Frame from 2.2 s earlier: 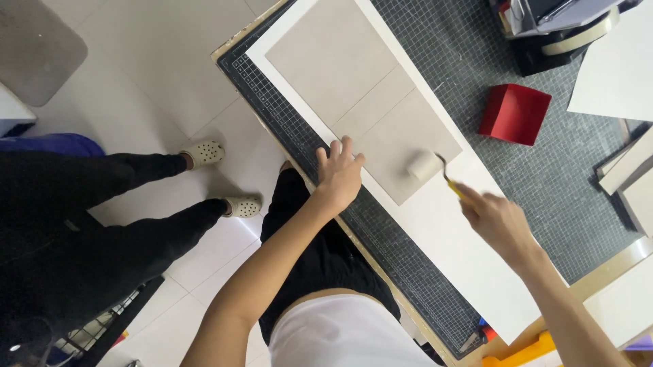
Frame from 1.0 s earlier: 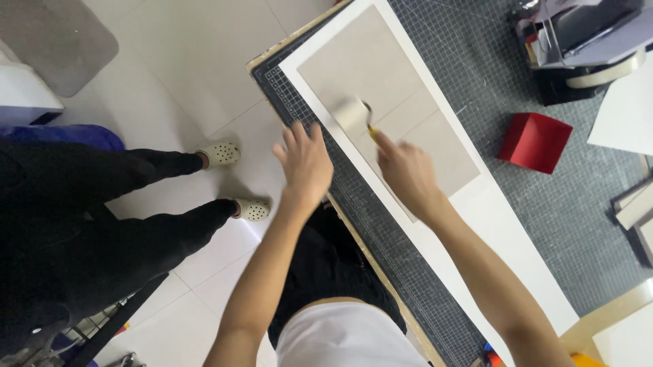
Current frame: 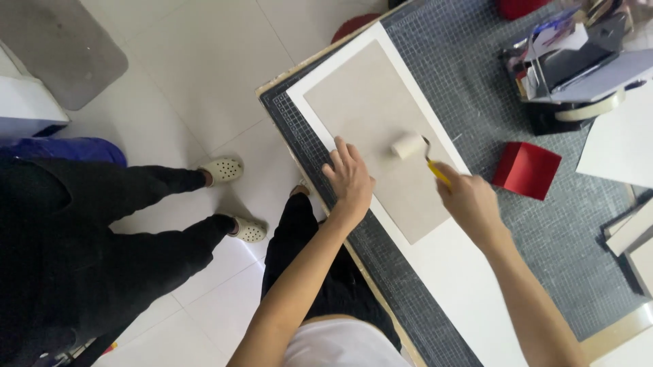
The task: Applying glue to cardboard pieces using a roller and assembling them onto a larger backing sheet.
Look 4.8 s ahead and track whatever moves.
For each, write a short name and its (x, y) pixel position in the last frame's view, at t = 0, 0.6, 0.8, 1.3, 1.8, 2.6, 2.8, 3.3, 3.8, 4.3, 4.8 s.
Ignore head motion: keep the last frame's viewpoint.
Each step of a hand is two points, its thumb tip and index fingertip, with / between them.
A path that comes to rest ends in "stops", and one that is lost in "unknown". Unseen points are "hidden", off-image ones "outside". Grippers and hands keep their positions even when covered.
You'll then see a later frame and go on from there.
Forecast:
glue roller with yellow handle: (428, 158) (426, 118) (449, 149) (442, 133) (393, 71) (394, 20) (351, 48) (581, 240) outside outside outside
left hand: (368, 179)/(349, 148) (365, 172)/(352, 148) (366, 175)/(352, 149) (360, 168)/(352, 150) (339, 154)/(336, 129) (322, 156)/(331, 130) (323, 158)/(332, 129) (300, 174)/(310, 146) (438, 235)/(461, 218) (493, 308)/(513, 299) (445, 285)/(458, 277)
right hand: (439, 183)/(434, 166) (444, 142)/(435, 125) (463, 172)/(456, 154) (459, 157)/(449, 137) (385, 106)/(389, 84) (414, 23)/(419, 5) (364, 49)/(376, 33) (538, 263)/(561, 253) outside outside outside

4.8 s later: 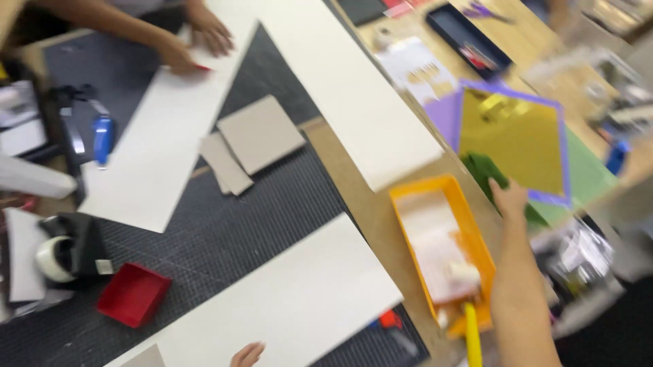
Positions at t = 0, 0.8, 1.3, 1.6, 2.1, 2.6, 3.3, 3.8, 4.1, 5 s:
green cloth: (488, 175) (379, 215) (298, 289) (287, 294) (275, 281) (203, 234) (203, 234) (203, 234) (203, 234) hidden
square grey cardboard panel: (146, 359) (146, 359) (146, 359) (146, 359) (146, 359) (146, 359) outside outside (207, 364) (207, 364)
left hand: (270, 364)/(270, 340) (365, 280)/(369, 261) (283, 335)/(282, 326) (256, 355)/(254, 342) outside/(228, 355) outside outside outside outside outside
right hand: (492, 181)/(508, 181) (390, 277)/(399, 265) (297, 339)/(311, 307) (275, 357)/(290, 314) (251, 351)/(261, 317) (216, 313)/(206, 296) outside outside outside outside

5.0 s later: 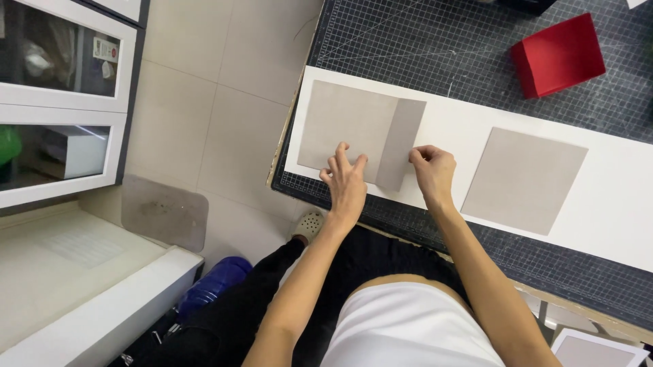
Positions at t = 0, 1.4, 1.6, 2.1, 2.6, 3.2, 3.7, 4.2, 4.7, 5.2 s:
square grey cardboard panel: (347, 131) (366, 115) (375, 110) (345, 136) stops
narrow grey cardboard strip: (400, 145) (382, 138) stops
left hand: (353, 177)/(363, 166) (268, 123)/(306, 110) (276, 122)/(310, 105) (284, 119)/(305, 122) (285, 114)/(302, 117) (289, 116)/(301, 117) (290, 117)/(302, 119) (292, 118)/(306, 119) (294, 119)/(305, 118) (307, 133)/(306, 120)
right hand: (411, 157)/(408, 156) (418, 128)/(425, 113) (425, 118)/(426, 126) (388, 138)/(391, 146) (387, 133)/(390, 140) stops

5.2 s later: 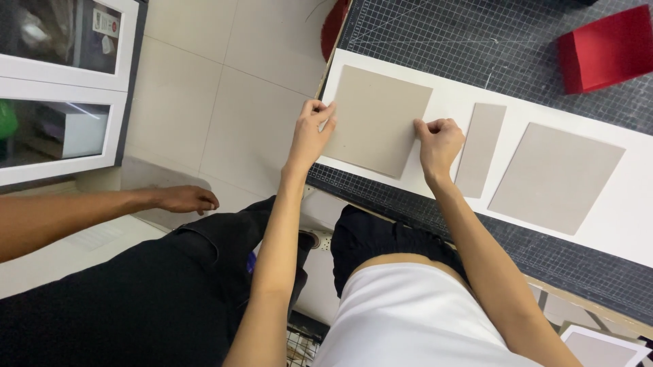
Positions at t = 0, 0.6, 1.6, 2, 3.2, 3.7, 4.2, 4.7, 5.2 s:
narrow grey cardboard strip: (480, 150) (480, 150) (480, 150) (480, 150) (491, 212) (449, 129) (438, 124) (435, 127) (434, 130)
left hand: (335, 120)/(335, 105) (348, 119)/(345, 104) (398, 126)/(391, 91) (422, 145)/(422, 112) (434, 144)/(462, 126) (415, 124)/(430, 103) stops
right hand: (419, 122)/(424, 130) (411, 123)/(419, 122) (422, 173)/(440, 148) (449, 171)/(500, 148) (484, 202)/(453, 194) (421, 146)/(458, 128) (410, 142)/(454, 122) stops

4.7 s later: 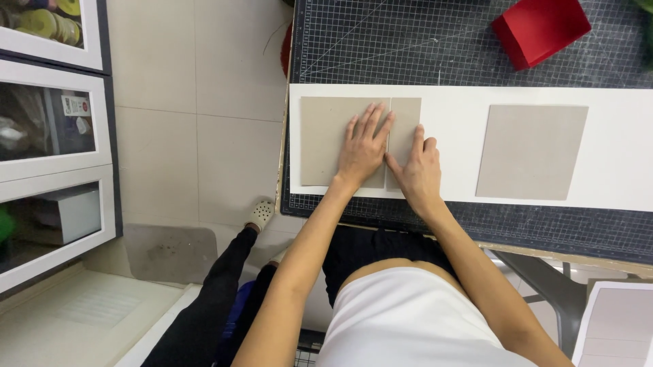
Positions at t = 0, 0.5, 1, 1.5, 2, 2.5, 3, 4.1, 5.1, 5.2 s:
square grey cardboard panel: (533, 151) (533, 151) (533, 151) (533, 151) (533, 151) (533, 151) (532, 152) (477, 146) (462, 144) (462, 144)
left hand: (384, 137)/(395, 114) (386, 136)/(395, 114) (397, 138)/(395, 114) (398, 138)/(395, 114) (398, 139)/(395, 114) (403, 137)/(403, 112) (488, 169)/(479, 152) (433, 154)/(432, 142) (435, 167)/(425, 143) (434, 166)/(425, 143)
right hand: (386, 157)/(421, 127) (385, 157)/(420, 128) (385, 161)/(420, 128) (396, 182)/(421, 140) (396, 182)/(420, 141) (473, 160)/(487, 143) (605, 183)/(594, 162) (528, 157)/(533, 163) (516, 148)/(520, 158) (515, 149)/(519, 159)

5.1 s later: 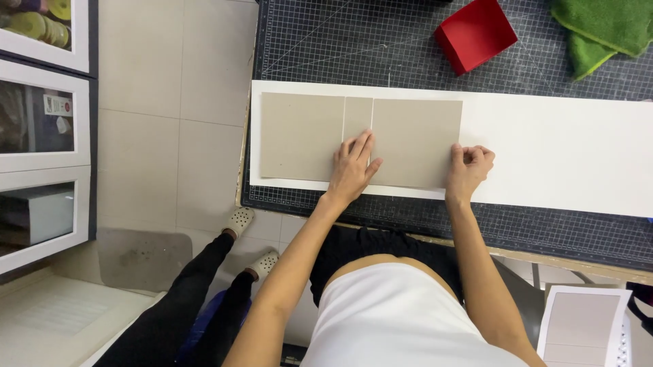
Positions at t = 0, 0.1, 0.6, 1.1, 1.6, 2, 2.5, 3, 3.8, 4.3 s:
left hand: (382, 159)/(374, 137) (381, 158)/(374, 138) (373, 184)/(374, 147) (374, 182)/(370, 158) (373, 181)/(370, 158) (373, 181)/(370, 158) (372, 164)/(371, 145) (363, 141)/(359, 114) (361, 142)/(355, 114) (360, 143)/(353, 115)
right hand: (457, 145)/(461, 154) (456, 146)/(460, 155) (455, 147)/(460, 157) (454, 149)/(458, 158) (454, 149)/(457, 158) (453, 148)/(458, 158) (407, 137)/(418, 117) (372, 137)/(378, 109) stops

